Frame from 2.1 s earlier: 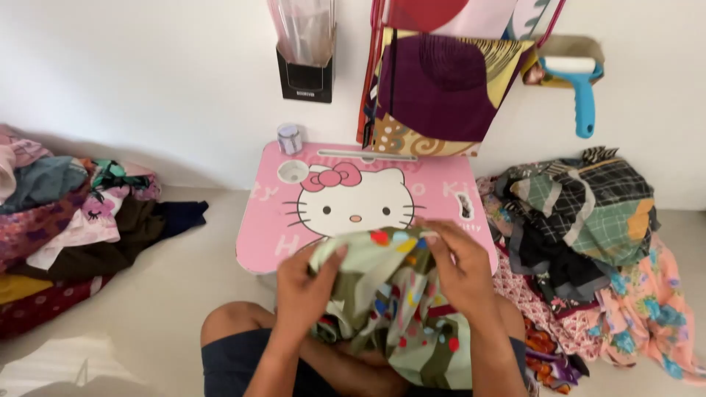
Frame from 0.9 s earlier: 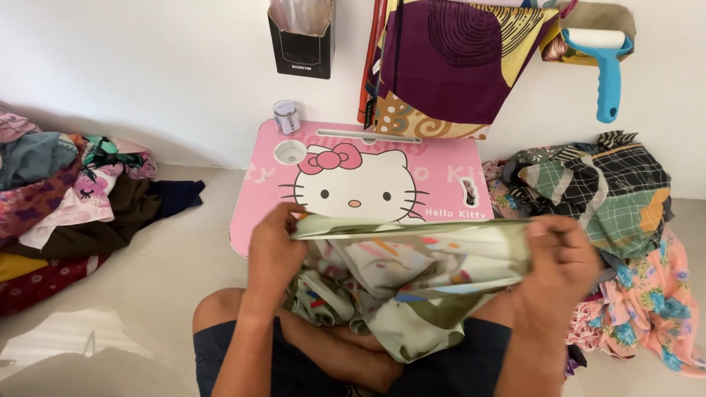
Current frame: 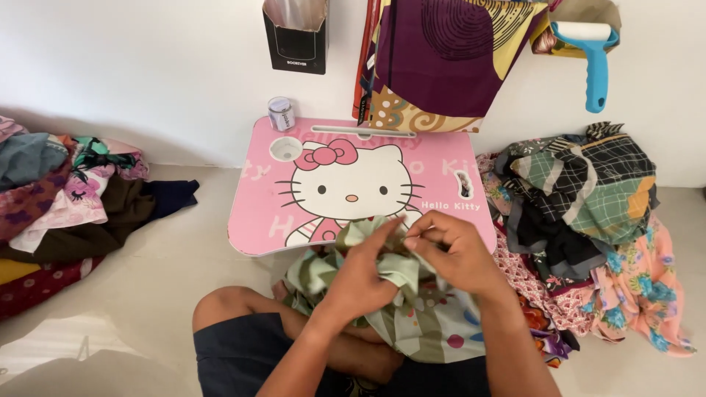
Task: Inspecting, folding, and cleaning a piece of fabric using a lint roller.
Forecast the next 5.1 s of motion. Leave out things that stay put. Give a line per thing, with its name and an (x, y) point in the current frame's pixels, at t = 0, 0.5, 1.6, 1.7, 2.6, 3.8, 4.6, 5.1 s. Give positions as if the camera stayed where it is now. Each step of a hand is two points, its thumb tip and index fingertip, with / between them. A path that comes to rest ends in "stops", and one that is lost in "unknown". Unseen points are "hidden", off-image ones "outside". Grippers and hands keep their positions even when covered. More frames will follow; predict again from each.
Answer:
green patterned fabric: (397, 289) (368, 285) (368, 291) (374, 292) (362, 293) (381, 294) stops
left hand: (397, 279)/(404, 221) (303, 267)/(311, 230) (319, 325)/(341, 320) (305, 317)/(325, 300) (343, 292)/(357, 276) (388, 253)/(380, 249) (374, 265)/(372, 207) (370, 265)/(370, 253)
right hand: (409, 245)/(406, 238) (413, 275)/(411, 267) (440, 281)/(432, 268) (453, 281)/(450, 273) (391, 298)/(379, 292) (407, 252)/(404, 235) (378, 261)/(376, 259) (390, 251)/(388, 252)

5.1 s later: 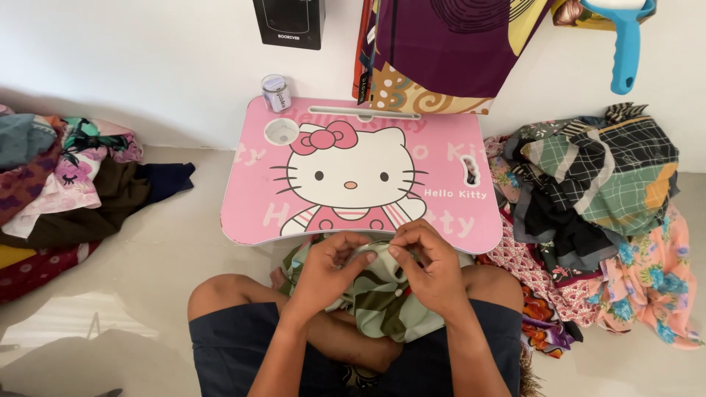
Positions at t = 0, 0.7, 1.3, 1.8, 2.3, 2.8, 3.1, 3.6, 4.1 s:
green patterned fabric: (381, 292) (386, 295) (396, 275) (407, 261) (432, 265) (431, 266) (432, 271) (399, 287) (392, 291)
left hand: (371, 259)/(370, 245) (382, 254)/(382, 239) (386, 277)/(383, 251) (344, 257)/(346, 247) (349, 259)/(356, 253) (344, 239)/(351, 226) (335, 243)/(345, 240) (365, 255)/(380, 248) (388, 257)/(396, 240)
right hand: (392, 246)/(390, 246) (398, 237)/(403, 232) (442, 212)/(458, 202) (547, 193)/(575, 189) (662, 206)/(694, 197) (675, 235)/outside (694, 234)/(701, 217) (445, 267)/(444, 232) (410, 250)/(407, 247)

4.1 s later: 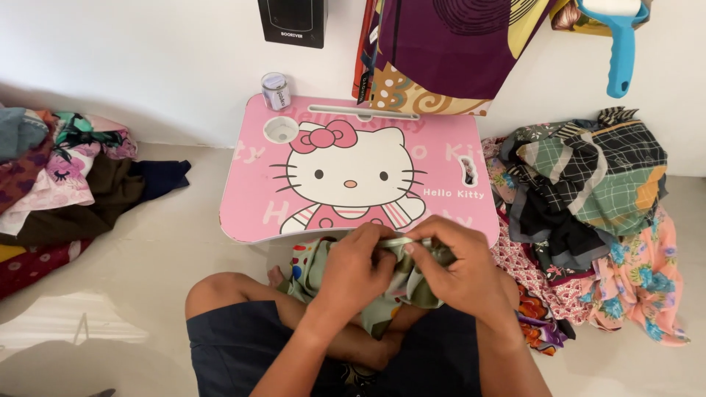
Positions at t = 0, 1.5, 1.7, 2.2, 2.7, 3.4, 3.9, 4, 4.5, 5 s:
green patterned fabric: (392, 287) (458, 257) (457, 257) (459, 257) (470, 255) (481, 259) (394, 277) (388, 282) (418, 271) (443, 265)
left hand: (388, 254)/(395, 237) (395, 259)/(407, 250) (400, 256)/(399, 238) (425, 266)/(415, 248) (376, 244)/(373, 230) (368, 227)/(371, 217) (381, 246)/(386, 241) (381, 245)/(386, 240) (382, 253)/(388, 236) (366, 257)/(363, 241)
right hand: (410, 246)/(408, 243) (574, 180)/(590, 170) (566, 181)/(580, 169) (573, 172)/(585, 165) (622, 177)/(640, 172) (685, 190)/(673, 170) (408, 259)/(412, 220) (393, 261)/(391, 231) (440, 227)/(438, 228) (520, 210)/(529, 202)

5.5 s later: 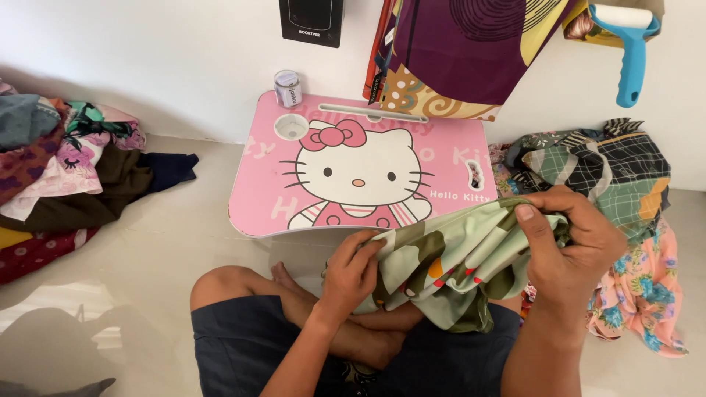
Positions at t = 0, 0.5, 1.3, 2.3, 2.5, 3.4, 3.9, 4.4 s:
green patterned fabric: (452, 262) (459, 263) (460, 263) (416, 281) (421, 274) (433, 265) (437, 266) (419, 259)
left hand: (372, 252)/(382, 241) (388, 261)/(387, 251) (374, 252)/(375, 246) (392, 259)/(396, 250) (366, 253)/(376, 238) (349, 257)/(363, 246) (381, 264)/(375, 254) (317, 253)/(303, 232)
right hand: (525, 213)/(532, 202) (527, 208)/(537, 199) (558, 207)/(564, 201) (425, 252)/(426, 253) (456, 246)/(457, 248) (487, 228)/(489, 222) (491, 230)/(493, 224) (503, 224)/(504, 218)

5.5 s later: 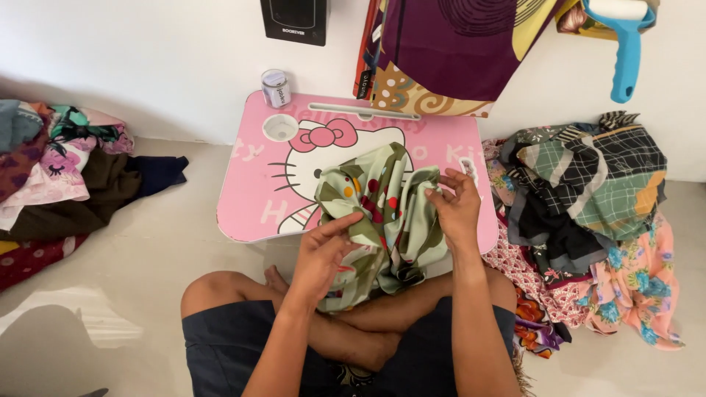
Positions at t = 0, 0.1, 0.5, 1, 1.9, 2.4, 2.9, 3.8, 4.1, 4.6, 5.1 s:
green patterned fabric: (381, 221) (381, 221) (383, 223) (384, 219) (390, 219) (390, 217) (393, 221) (377, 300) (381, 302) (400, 289) (400, 293)
left hand: (351, 243)/(357, 216) (365, 238)/(369, 212) (386, 232)/(386, 206) (384, 239)/(399, 225) (413, 256)/(416, 250) (422, 261)/(424, 256) (429, 298)/(438, 294) (393, 262)/(389, 257) (400, 270)/(403, 257) (421, 250)/(422, 246) (421, 256)/(417, 256)
right hand: (428, 192)/(451, 170) (426, 197)/(441, 185) (424, 213)/(431, 205) (424, 223)/(436, 226) (420, 251)/(431, 236) (424, 252)/(434, 241) (449, 283)/(463, 270) (398, 271)/(403, 250) (414, 260)/(411, 252) (428, 238)/(431, 234) (430, 246)/(429, 240)

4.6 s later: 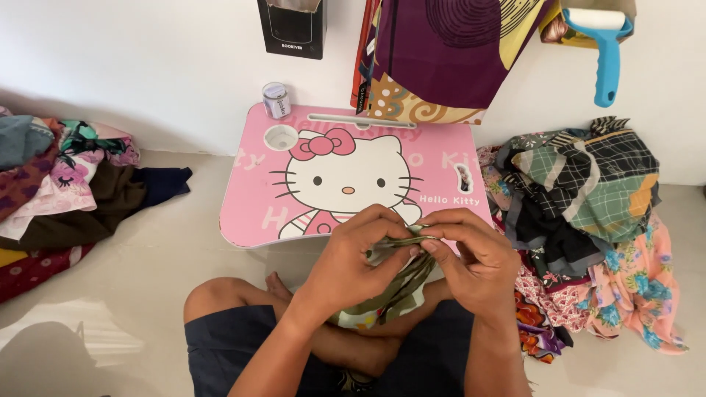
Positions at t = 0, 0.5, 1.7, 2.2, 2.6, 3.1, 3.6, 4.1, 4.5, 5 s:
green patterned fabric: (392, 287) (392, 291) (386, 297) (388, 299) (444, 295) (435, 277) (391, 260) (369, 217) (395, 203) (388, 214)
left hand: (411, 250)/(412, 245) (411, 255)/(408, 255) (411, 249)/(417, 243) (383, 267)/(401, 260) (336, 238)/(346, 215) (253, 230)/(267, 206) (148, 196)/(150, 167) (53, 110)/(56, 77) (122, 106)/(134, 92) (133, 134)/(137, 108)
right hand: (419, 239)/(421, 235) (421, 247)/(420, 240) (418, 254)/(421, 248) (451, 282)/(461, 268) (661, 322)/(694, 322) (674, 225)/(697, 208) (639, 197)/(653, 178) (694, 137)/(683, 124) (702, 120)/(700, 99) (654, 141)/(657, 128)

